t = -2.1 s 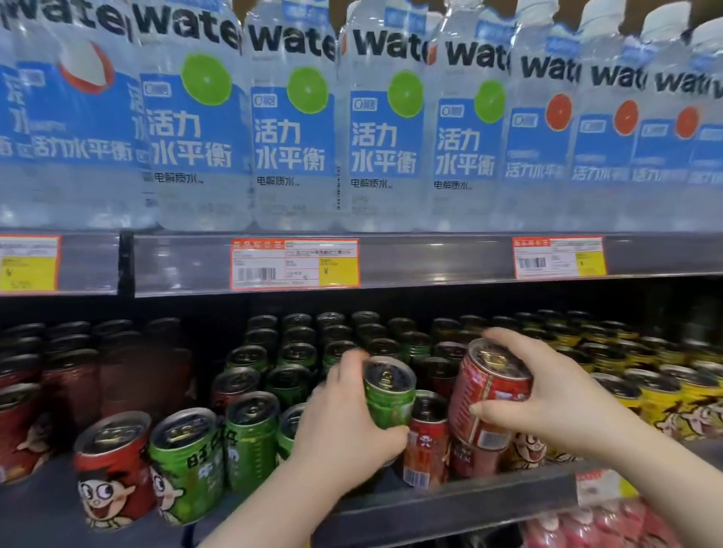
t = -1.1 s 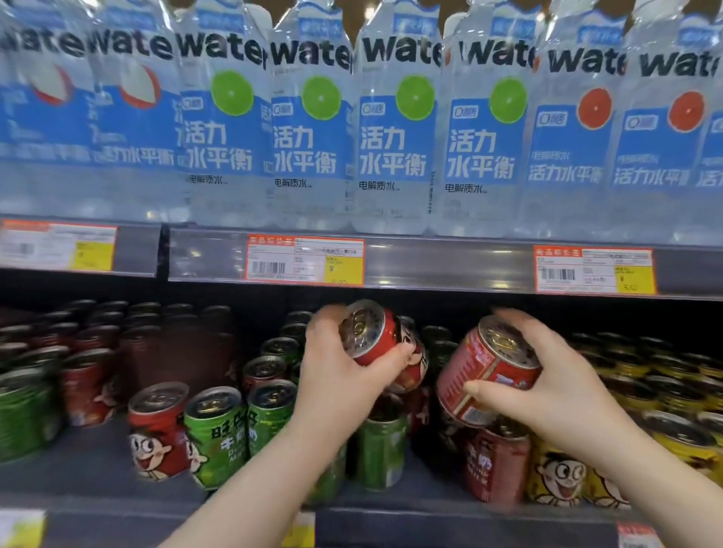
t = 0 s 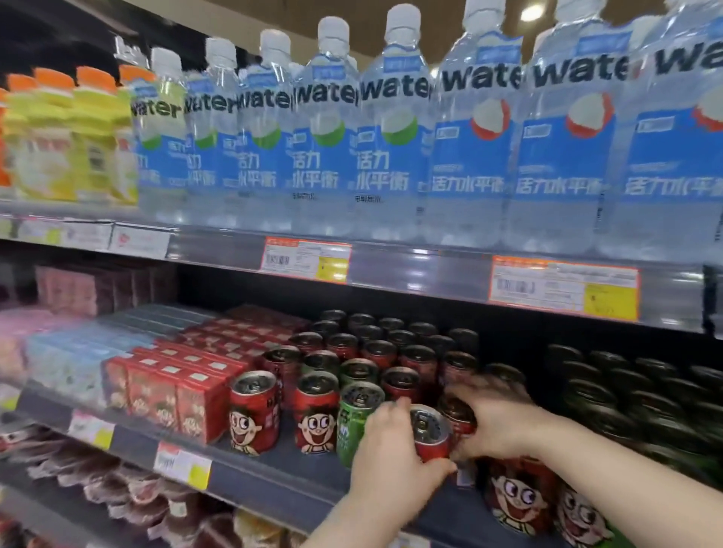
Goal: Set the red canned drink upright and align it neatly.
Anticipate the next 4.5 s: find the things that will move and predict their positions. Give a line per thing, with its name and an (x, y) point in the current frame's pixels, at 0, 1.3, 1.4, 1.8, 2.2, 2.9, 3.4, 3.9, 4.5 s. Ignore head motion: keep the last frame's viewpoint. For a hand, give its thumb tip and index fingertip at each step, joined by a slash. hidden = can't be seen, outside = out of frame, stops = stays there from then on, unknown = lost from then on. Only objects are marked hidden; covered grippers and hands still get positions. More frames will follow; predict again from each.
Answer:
red milk can: (428, 437) (406, 456) stops
green milk can: (358, 421) (353, 428) (352, 428) (367, 368) (502, 392) outside outside outside outside
green milk can: (359, 373) (363, 374) (363, 373) (345, 325) (429, 353) outside outside outside outside
left hand: (453, 450)/(407, 379) (357, 396)/(368, 368) (355, 393)/(366, 364) (362, 327)/(340, 293) (461, 361)/(430, 315) outside outside outside outside
right hand: (445, 457)/(433, 389) (334, 438)/(365, 376) (334, 437)/(365, 379) (348, 372)/(377, 328) (466, 395)/(498, 331) outside outside outside outside

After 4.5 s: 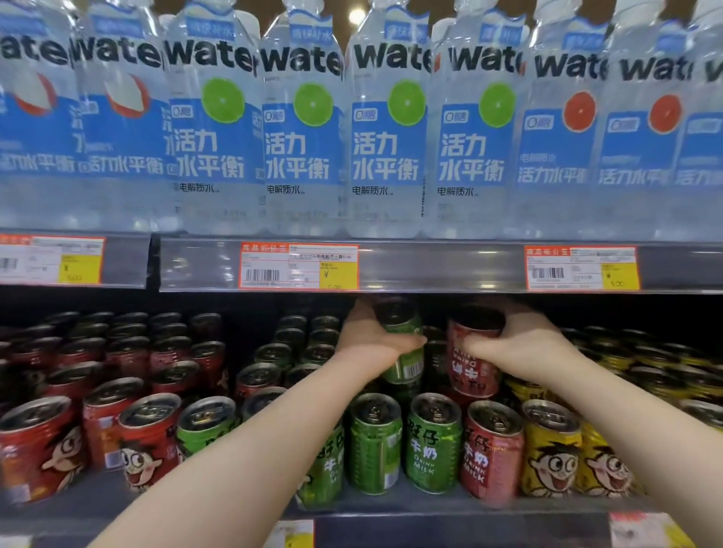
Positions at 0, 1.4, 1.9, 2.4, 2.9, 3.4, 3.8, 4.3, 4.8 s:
pinkish-red milk can: (491, 450) (457, 357) (226, 361) outside outside outside stops
red milk can: (474, 350) (557, 370) (304, 364) outside (7, 378) (9, 382) (10, 386) stops
green milk can: outside outside outside outside outside outside outside (178, 345) (468, 371)
left hand: (424, 335)/(384, 301) (480, 357)/(434, 312) (253, 358)/(222, 302) outside outside outside outside (92, 357)/(119, 352) (376, 388)/(376, 378)
right hand: (455, 337)/(465, 327) (534, 359)/(541, 308) (285, 363)/(283, 333) outside outside/(24, 369) outside outside (141, 333)/(176, 302) (442, 361)/(475, 329)

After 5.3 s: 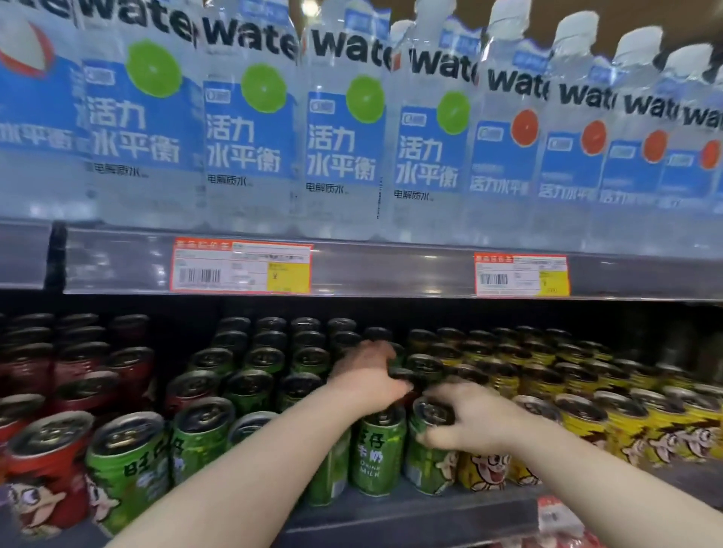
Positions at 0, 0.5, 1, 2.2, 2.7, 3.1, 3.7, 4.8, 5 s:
red milk can: hidden (409, 381) (331, 334) (26, 352) (29, 360) (48, 385) hidden hidden hidden
left hand: (410, 381)/(396, 352) (425, 398)/(409, 382) (348, 311)/(325, 293) (44, 334)/(15, 320) (55, 347)/(25, 338) (67, 375)/(20, 359) outside outside outside
right hand: (414, 435)/(416, 391) (421, 460)/(423, 396) (375, 399)/(384, 358) (90, 452)/(116, 410) (92, 451)/(119, 407) (60, 457)/(106, 409) outside/(6, 407) outside outside

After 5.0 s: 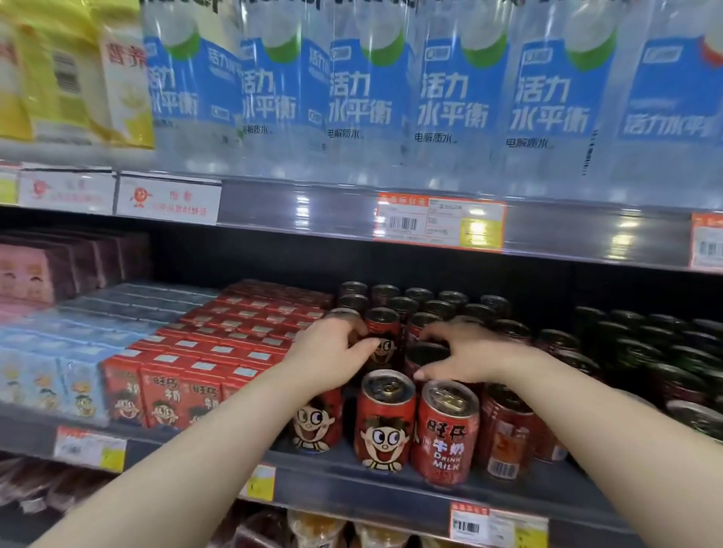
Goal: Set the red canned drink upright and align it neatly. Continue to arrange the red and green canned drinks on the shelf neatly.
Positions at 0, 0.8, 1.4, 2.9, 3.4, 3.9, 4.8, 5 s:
red milk can: (505, 433) (505, 433) (505, 433) (505, 433) (505, 433) (505, 433) (488, 433) (487, 433)
pinkish-red milk can: (445, 432) (445, 432) (445, 432) (417, 430) stops
red milk can: (426, 362) (387, 313) (380, 348) stops
red milk can: (384, 420) (384, 420) (384, 420) (359, 414) (362, 421) (361, 423) (363, 389) (363, 389)
left hand: (379, 335)/(370, 328) (404, 332)/(380, 280) (333, 343)/(326, 331) (364, 422)/(369, 342) (394, 427)/(395, 356) (393, 427)/(394, 356) (435, 434)/(439, 364) (436, 434)/(437, 366)
right hand: (412, 370)/(415, 332) (405, 305)/(400, 291) (369, 360)/(373, 324) (369, 418)/(373, 347) (408, 434)/(393, 363) (412, 434)/(386, 375) (459, 428)/(490, 378) (486, 439)/(456, 367)

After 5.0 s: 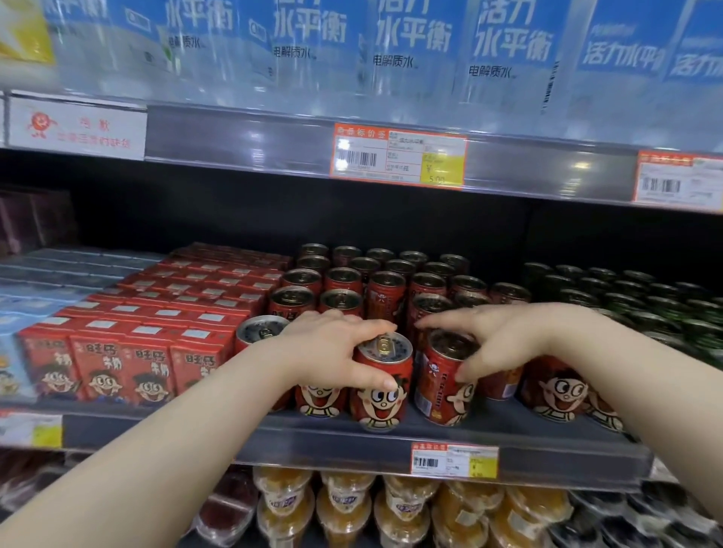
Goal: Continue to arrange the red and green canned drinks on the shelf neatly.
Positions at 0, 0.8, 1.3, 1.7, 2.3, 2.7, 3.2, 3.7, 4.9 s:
red milk can: (500, 380) (495, 362) (497, 386) stops
red milk can: (445, 379) (439, 387) stops
red milk can: (340, 304) (340, 304) (340, 304) (340, 304) (340, 304) (340, 304) (346, 308) (352, 312) (398, 321)
red milk can: (556, 390) (556, 390) (556, 390) (556, 390) (567, 379) (567, 390) stops
red milk can: hidden hidden hidden hidden (436, 312) (436, 312) (436, 312) (396, 313) (399, 320)
left hand: (398, 381)/(399, 318) (462, 389)/(452, 313) (458, 386)/(462, 325) (458, 384)/(462, 324) (476, 375)/(464, 325) (492, 383)/(508, 340) (418, 305)/(416, 281) (364, 315)/(361, 293) (411, 318)/(412, 297)
right hand: (445, 382)/(417, 319) (470, 348)/(484, 304) (479, 389)/(473, 327) (483, 385)/(471, 329) (537, 349)/(527, 310) (556, 402)/(515, 322) (450, 323)/(434, 290) (387, 332)/(373, 292) (500, 331)/(508, 298)

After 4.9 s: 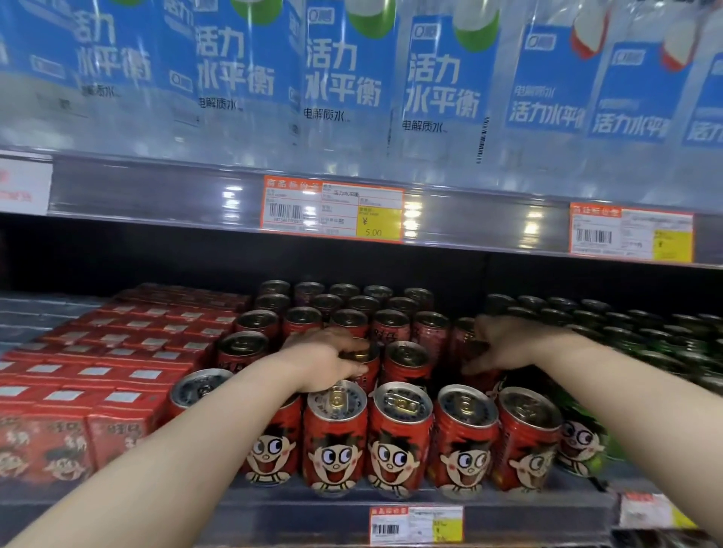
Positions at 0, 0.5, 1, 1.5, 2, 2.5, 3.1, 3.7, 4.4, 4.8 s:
red milk can: (358, 365) (360, 366) (306, 363) (306, 363) (307, 364) (310, 367) hidden hidden (249, 366) (249, 366)
red milk can: (407, 364) (407, 364) (407, 364) (407, 364) (407, 364) (407, 364) (361, 360) (332, 362) (300, 365) (300, 365)
red milk can: hidden (460, 371) (407, 362) (410, 360) (410, 360) (410, 360) (411, 368) (409, 369) (354, 368) (354, 368)
red milk can: hidden hidden hidden (460, 373) (460, 373) (441, 371) (469, 376) (458, 371) (409, 370) (409, 370)
left hand: (370, 362)/(373, 338) (374, 351)/(374, 332) (268, 372)/(278, 326) (314, 360)/(309, 329) (318, 365)/(312, 336) (344, 338)/(336, 324) (387, 368)/(380, 336) (417, 369)/(412, 343) (289, 333)/(279, 312) (291, 324)/(282, 302)
right hand: (463, 371)/(470, 334) (445, 322)/(451, 326) (396, 378)/(398, 340) (455, 334)/(460, 301) (498, 400)/(459, 359) (443, 365)/(414, 329) (427, 381)/(395, 340) (467, 377)/(465, 358) (385, 337)/(384, 317) (328, 333)/(334, 310)

